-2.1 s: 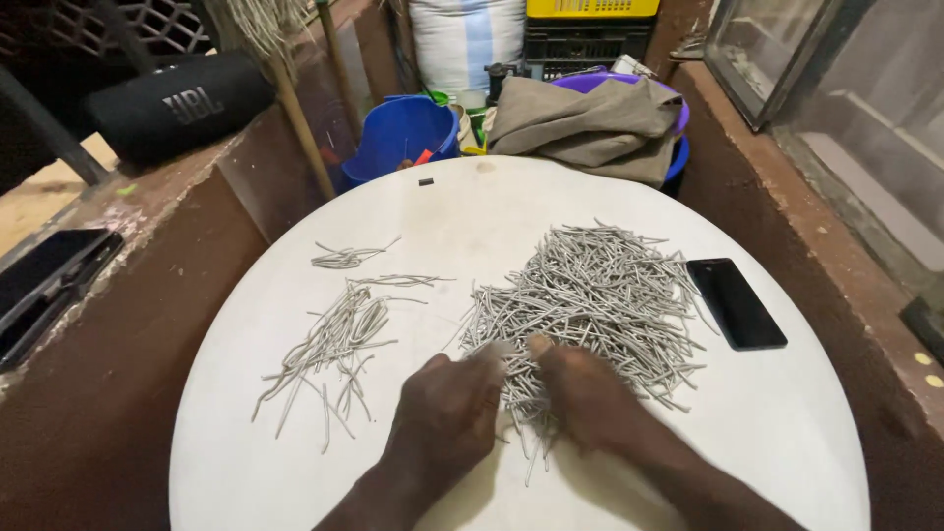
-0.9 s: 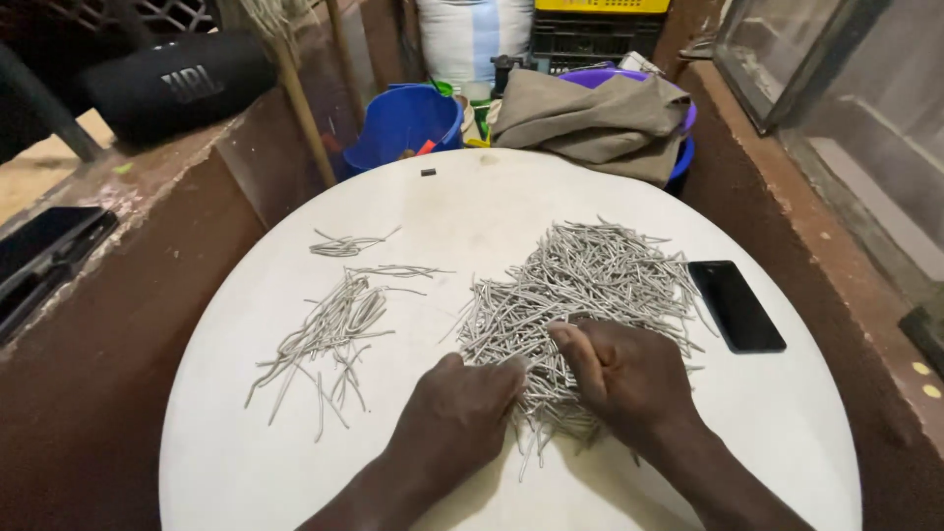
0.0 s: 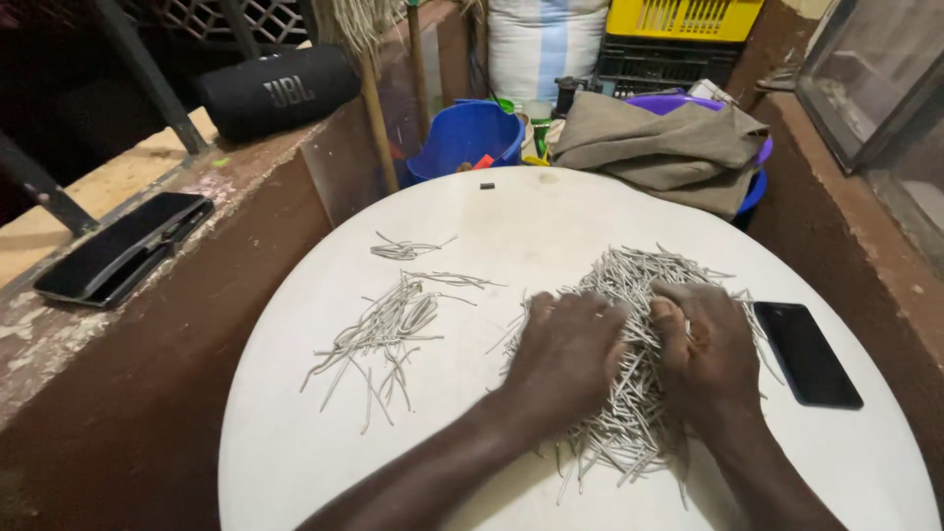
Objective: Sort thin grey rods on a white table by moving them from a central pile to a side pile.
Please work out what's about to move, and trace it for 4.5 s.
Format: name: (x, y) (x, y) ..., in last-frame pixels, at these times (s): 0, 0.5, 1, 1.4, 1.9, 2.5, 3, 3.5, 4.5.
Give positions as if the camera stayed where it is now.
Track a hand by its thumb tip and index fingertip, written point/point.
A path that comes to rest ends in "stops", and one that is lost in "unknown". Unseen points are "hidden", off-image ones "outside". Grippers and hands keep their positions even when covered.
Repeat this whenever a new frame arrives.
small bunch of bent grey rods: (417, 313) (420, 314) (536, 354) (567, 342) (588, 371) (594, 389) (586, 400) (681, 374) (571, 371)
left hand: (628, 345)/(626, 320) (433, 314)/(427, 303) (542, 372)/(550, 347) (559, 350)/(548, 350) (564, 386)/(563, 384) (563, 388)/(562, 390) (569, 408)/(575, 400) (601, 441)/(592, 450) (539, 341)/(554, 356)
right hand: (654, 301)/(654, 282) (644, 320)/(637, 312) (571, 388)/(572, 329) (593, 367)/(584, 331) (573, 398)/(561, 392) (610, 356)/(580, 412) (586, 386)/(585, 436) (689, 319)/(647, 354) (596, 394)/(583, 417)

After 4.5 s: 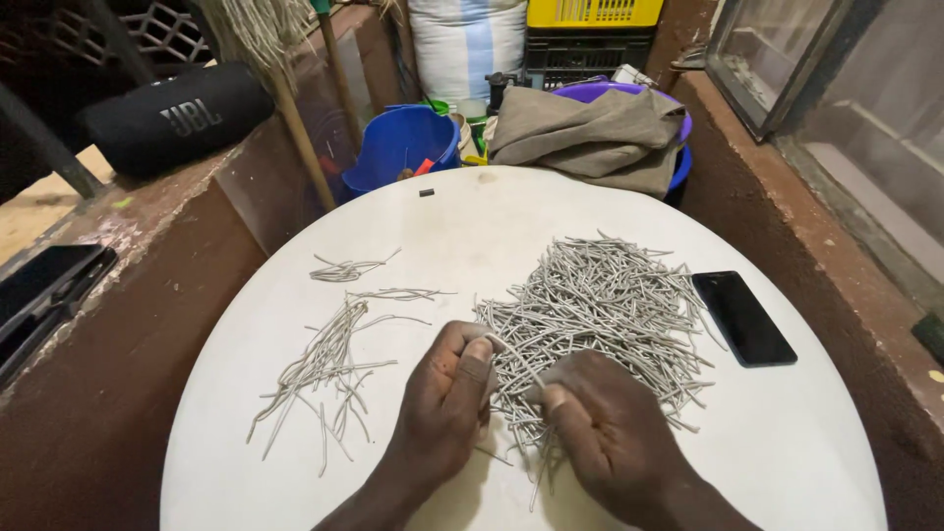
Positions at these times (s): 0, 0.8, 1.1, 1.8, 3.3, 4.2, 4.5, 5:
small bunch of bent grey rods: (516, 376) (555, 360) (528, 372) hidden hidden (503, 376) (548, 388) (588, 418)
left hand: (488, 346)/(506, 358) (488, 340)/(486, 372) (513, 366)/(522, 390) (514, 369)/(497, 388) (507, 373)/(522, 357) (487, 382)/(499, 367) (507, 408)/(507, 410) (515, 434)/(517, 482)
right hand: (550, 391)/(541, 415) (576, 359)/(563, 384) (540, 377)/(544, 399) (588, 354)/(614, 405) (566, 364)/(583, 399) (510, 408)/(524, 413) (555, 392)/(544, 413) (596, 431)/(585, 450)

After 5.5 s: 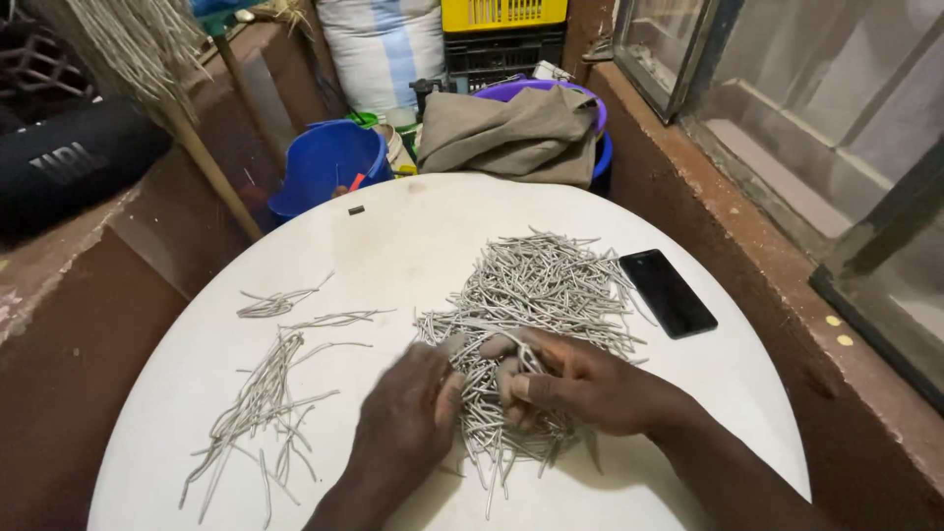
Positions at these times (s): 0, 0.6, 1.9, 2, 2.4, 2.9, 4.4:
small bunch of bent grey rods: (519, 354) (491, 418) (483, 363) (488, 363) (483, 366) (455, 395) hidden
left hand: (459, 383)/(461, 335) (470, 408)/(463, 406) (408, 365)/(435, 429) (426, 369)/(457, 419) (426, 371)/(442, 423) (423, 389)/(442, 393) (434, 403)/(438, 383)
right hand: (513, 383)/(478, 355) (489, 393)/(490, 433) (518, 352)/(508, 399) (525, 353)/(508, 396) (526, 371)/(505, 389) (485, 382)/(488, 432) (514, 351)/(500, 349)

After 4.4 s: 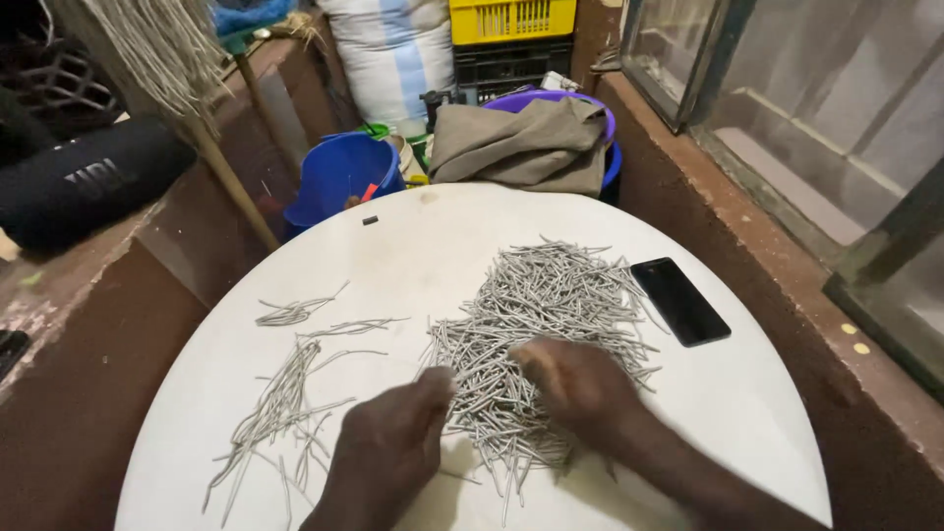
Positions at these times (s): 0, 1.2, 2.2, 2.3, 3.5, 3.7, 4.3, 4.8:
small bunch of bent grey rods: hidden hidden (487, 407) (493, 441) (527, 383) (488, 365) (465, 390) (446, 408)
left hand: (445, 405)/(449, 385) (460, 390)/(463, 377) (466, 393)/(469, 417) (460, 381)/(466, 409) (378, 362)/(377, 345) (435, 381)/(450, 398) (410, 372)/(438, 371) (401, 377)/(442, 368)
right hand: (523, 353)/(509, 353) (540, 329)/(541, 342) (480, 408)/(486, 426) (472, 417)/(476, 441) (529, 370)/(522, 406) (523, 353)/(507, 399) (499, 389)/(493, 444) (479, 399)/(464, 462)

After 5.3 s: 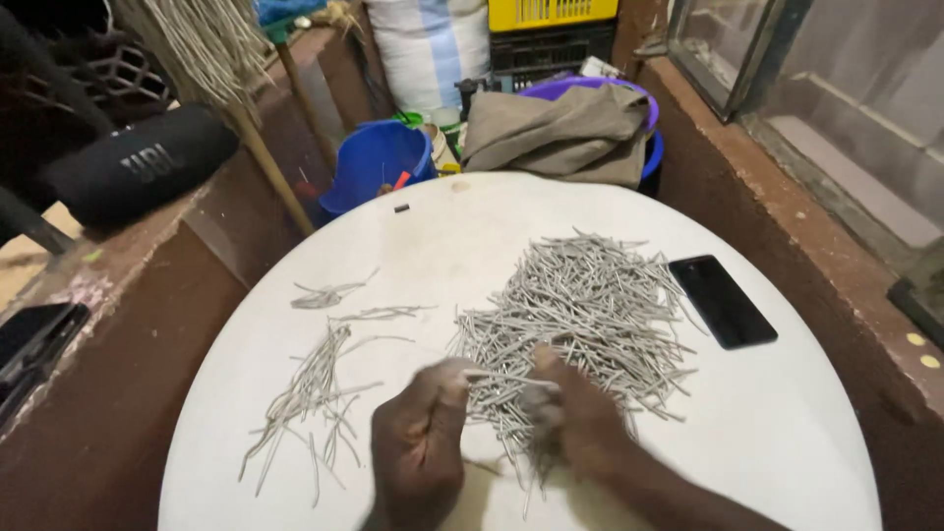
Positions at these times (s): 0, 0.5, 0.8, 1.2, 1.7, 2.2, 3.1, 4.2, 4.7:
small bunch of bent grey rods: (524, 381) (495, 366) hidden hidden hidden (533, 375) (567, 365) hidden hidden
left hand: (457, 383)/(480, 370) (449, 363)/(474, 352) (466, 395)/(487, 383) (437, 380)/(454, 362) (541, 388)/(536, 327) (518, 379)/(538, 386) (501, 400)/(502, 419) (480, 378)/(494, 372) (482, 384)/(493, 379)
right hand: (539, 345)/(544, 410) (526, 350)/(528, 374) (541, 355)/(584, 402) (540, 348)/(556, 381) (554, 334)/(582, 377) (538, 335)/(547, 381) (555, 319)/(566, 351) (560, 340)/(614, 381) (564, 332)/(607, 386)

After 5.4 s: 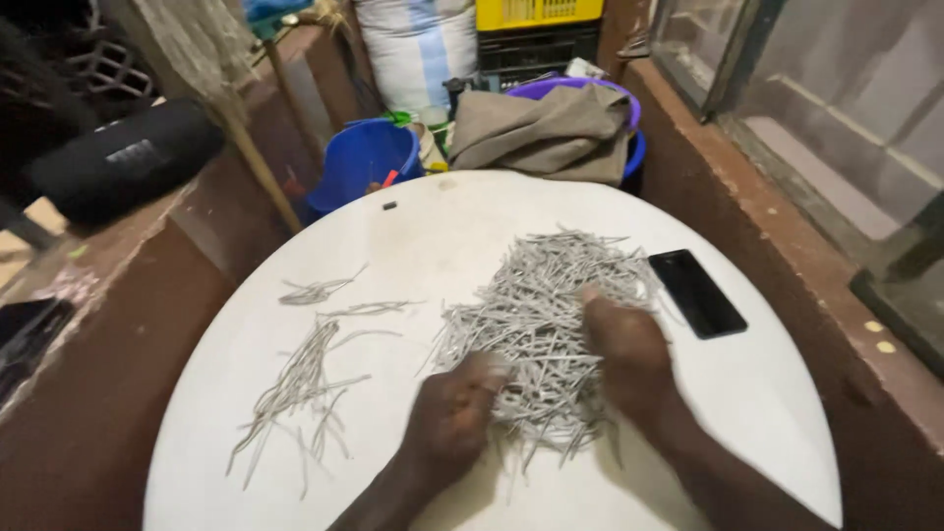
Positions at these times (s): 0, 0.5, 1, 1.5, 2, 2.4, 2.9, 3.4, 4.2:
small bunch of bent grey rods: hidden hidden (530, 365) (579, 362) (528, 373) (482, 400) (545, 384) (526, 386) (468, 400)
left hand: (499, 374)/(503, 393) (538, 465)/(523, 474) (533, 383)/(529, 324) (549, 414)/(502, 426) (476, 376)/(484, 409) (437, 372)/(459, 396) (507, 400)/(494, 439) (492, 394)/(472, 433) (449, 375)/(452, 426)
right hand: (587, 291)/(613, 349) (642, 254)/(641, 305) (527, 350)/(548, 391) (570, 298)/(556, 342) (549, 335)/(562, 386) (499, 376)/(493, 431) (561, 331)/(570, 381) (543, 337)/(582, 382) (480, 383)/(490, 425)

